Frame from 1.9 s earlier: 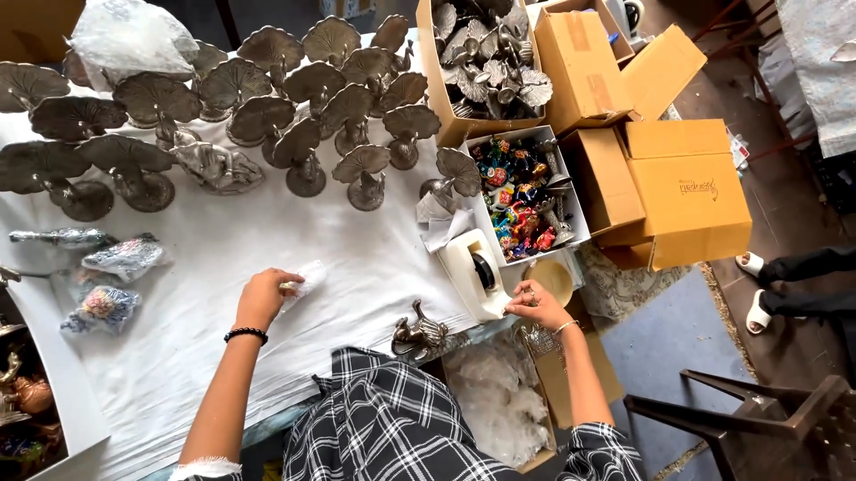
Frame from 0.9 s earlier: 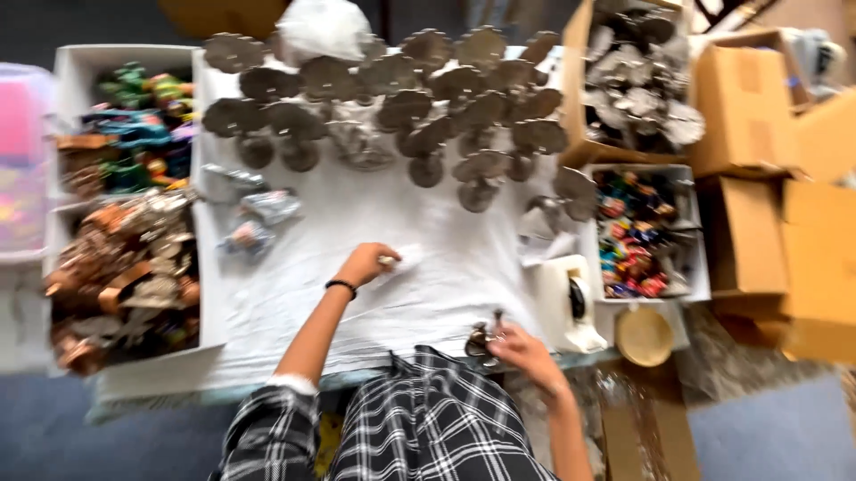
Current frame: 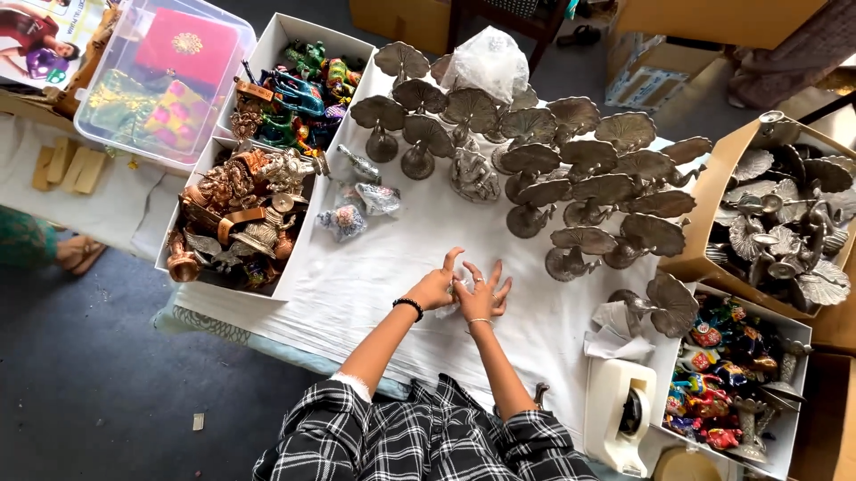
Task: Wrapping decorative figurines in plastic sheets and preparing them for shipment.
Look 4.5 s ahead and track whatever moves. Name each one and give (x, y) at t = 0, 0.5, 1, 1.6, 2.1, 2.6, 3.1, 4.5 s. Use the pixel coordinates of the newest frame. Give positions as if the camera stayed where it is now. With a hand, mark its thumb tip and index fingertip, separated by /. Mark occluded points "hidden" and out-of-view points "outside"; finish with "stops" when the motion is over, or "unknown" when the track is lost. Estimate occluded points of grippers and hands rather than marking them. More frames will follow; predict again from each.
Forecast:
small figurine wrapped in clear plastic: (455, 289) (461, 288) (481, 310) (480, 293) (484, 305) (476, 301) (482, 286) (482, 292)
left hand: (453, 299)/(461, 250) (459, 308)/(447, 287) (469, 328)/(473, 312) (464, 295)/(482, 307) (469, 331)/(480, 319) (450, 317)/(453, 299) (456, 315)/(467, 304) (466, 310)/(474, 296)
right hand: (452, 282)/(464, 265) (505, 293)/(505, 287) (519, 283)/(507, 276) (474, 322)/(463, 315) (508, 282)/(506, 296) (498, 291)/(497, 292) (481, 322)/(474, 311) (486, 323)/(496, 309)

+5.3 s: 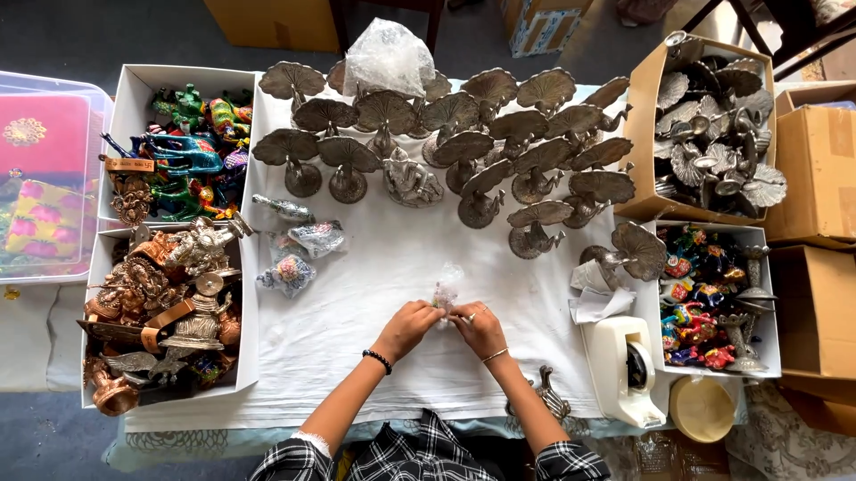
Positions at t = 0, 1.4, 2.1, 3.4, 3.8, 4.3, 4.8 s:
small figurine wrapped in clear plastic: (445, 291) (452, 290) (451, 281) (449, 270) (446, 273) (444, 273) (450, 270)
left hand: (430, 321)/(442, 312) (430, 315)/(438, 306) (439, 301)/(446, 297) (435, 292)/(438, 291) (436, 288)/(440, 289) (441, 282)/(440, 280) (436, 279)/(446, 276)
right hand: (451, 319)/(453, 312) (447, 315)/(447, 307) (458, 314)/(459, 301) (643, 417)/(638, 411) (637, 416)/(644, 414) (473, 337)/(495, 300) (448, 279)/(481, 263)

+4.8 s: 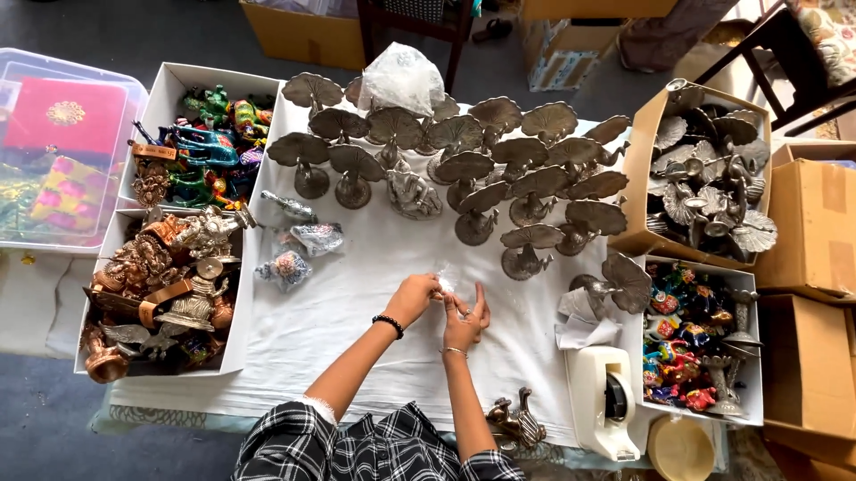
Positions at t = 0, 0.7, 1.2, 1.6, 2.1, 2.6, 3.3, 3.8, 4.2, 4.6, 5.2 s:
small figurine wrapped in clear plastic: (445, 285) (443, 279) (449, 293) (456, 318) (442, 330) (437, 341) (438, 341) (439, 343) (439, 345) (439, 336) (443, 338)
left hand: (431, 292)/(441, 291) (431, 292)/(438, 287) (453, 313)/(445, 287) (457, 336)/(448, 321) (441, 324)/(446, 320) (442, 324)/(446, 325) (426, 315)/(438, 323) (438, 324)/(448, 325) (438, 324)/(444, 319) (443, 335)/(445, 316) (444, 335)/(445, 316)
right hand: (443, 294)/(476, 281) (451, 275)/(475, 273) (453, 306)/(462, 290) (451, 321)/(453, 307) (457, 318)/(455, 309) (451, 327)/(454, 322) (445, 326)/(446, 319) (447, 327)/(448, 319) (448, 330)/(446, 320) (453, 327)/(451, 317) (462, 340)/(447, 327)

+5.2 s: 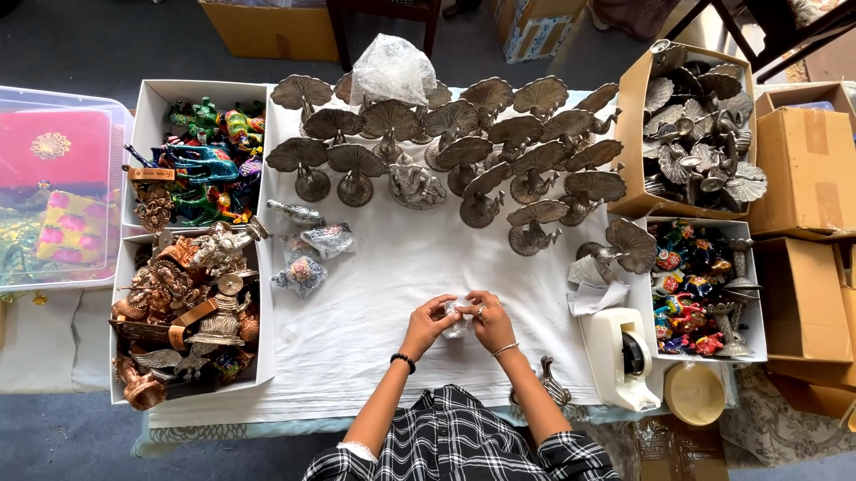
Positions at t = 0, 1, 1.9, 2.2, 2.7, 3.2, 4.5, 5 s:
small figurine wrapped in clear plastic: (456, 318) (462, 323) (452, 324) (454, 316) (450, 310) (446, 303) (429, 299) (333, 271)
left hand: (457, 315)/(455, 297) (459, 316)/(459, 309) (449, 315)/(450, 309) (457, 314)/(457, 303) (451, 307)/(450, 298) (452, 307)/(439, 287) (419, 299)/(419, 289) (329, 279)/(325, 269)
right hand: (473, 318)/(458, 307) (658, 379)/(644, 378) (622, 425)/(628, 421) (508, 373)/(506, 380) (459, 301)/(468, 311) (454, 295)/(461, 308) (450, 293)/(444, 302) (466, 307)/(455, 310)

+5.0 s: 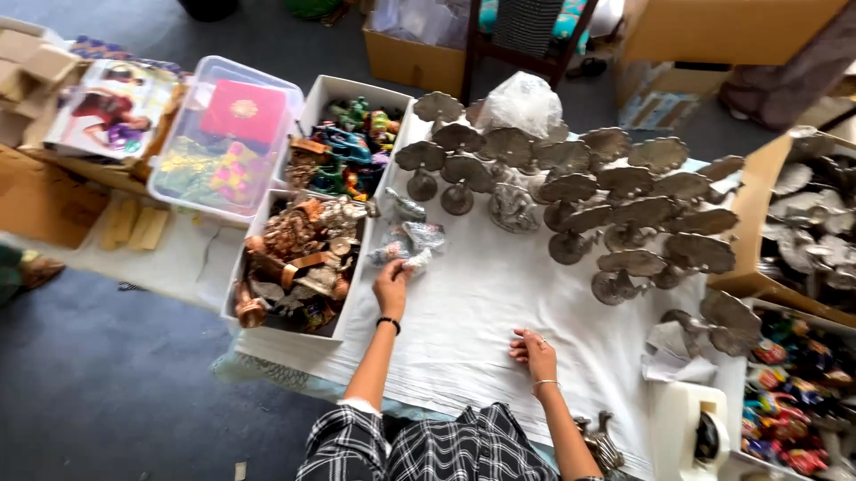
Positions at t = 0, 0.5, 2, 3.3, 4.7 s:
white wiping tissue: (675, 365) (674, 341) (528, 342) (514, 312) hidden
left hand: (406, 271)/(405, 261) (408, 287)/(403, 290) (490, 320)/(496, 323) (500, 299)/(515, 305) (487, 277)/(511, 271)
right hand: (528, 330)/(515, 331) (623, 340)/(634, 340) (746, 327)/(743, 338) (502, 318)/(502, 314) (483, 288)/(491, 267)

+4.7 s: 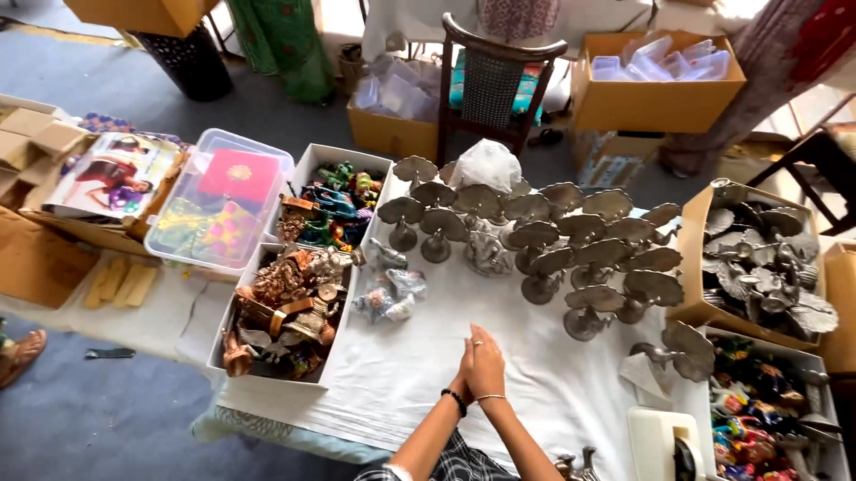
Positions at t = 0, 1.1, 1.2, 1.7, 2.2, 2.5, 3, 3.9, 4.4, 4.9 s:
white wiping tissue: hidden (520, 333) (494, 340) (502, 340) (502, 337) (502, 335) hidden hidden (508, 360) (501, 358)
left hand: (472, 331)/(494, 326) (493, 348)/(503, 362) (492, 350)/(503, 353) (486, 344)/(501, 346) (478, 353)/(501, 360) (485, 352)/(505, 366) (509, 378)/(510, 377) (502, 372)/(502, 360) (505, 373)/(498, 365) (490, 366)/(488, 367)
right hand: (467, 341)/(475, 321) (517, 341)/(515, 334) (504, 349)/(504, 334) (501, 339)/(506, 336) (477, 355)/(474, 350) (503, 329)/(488, 343) (514, 337)/(519, 340) (505, 360)/(500, 353) (505, 365)/(504, 350) (492, 345)/(495, 335)

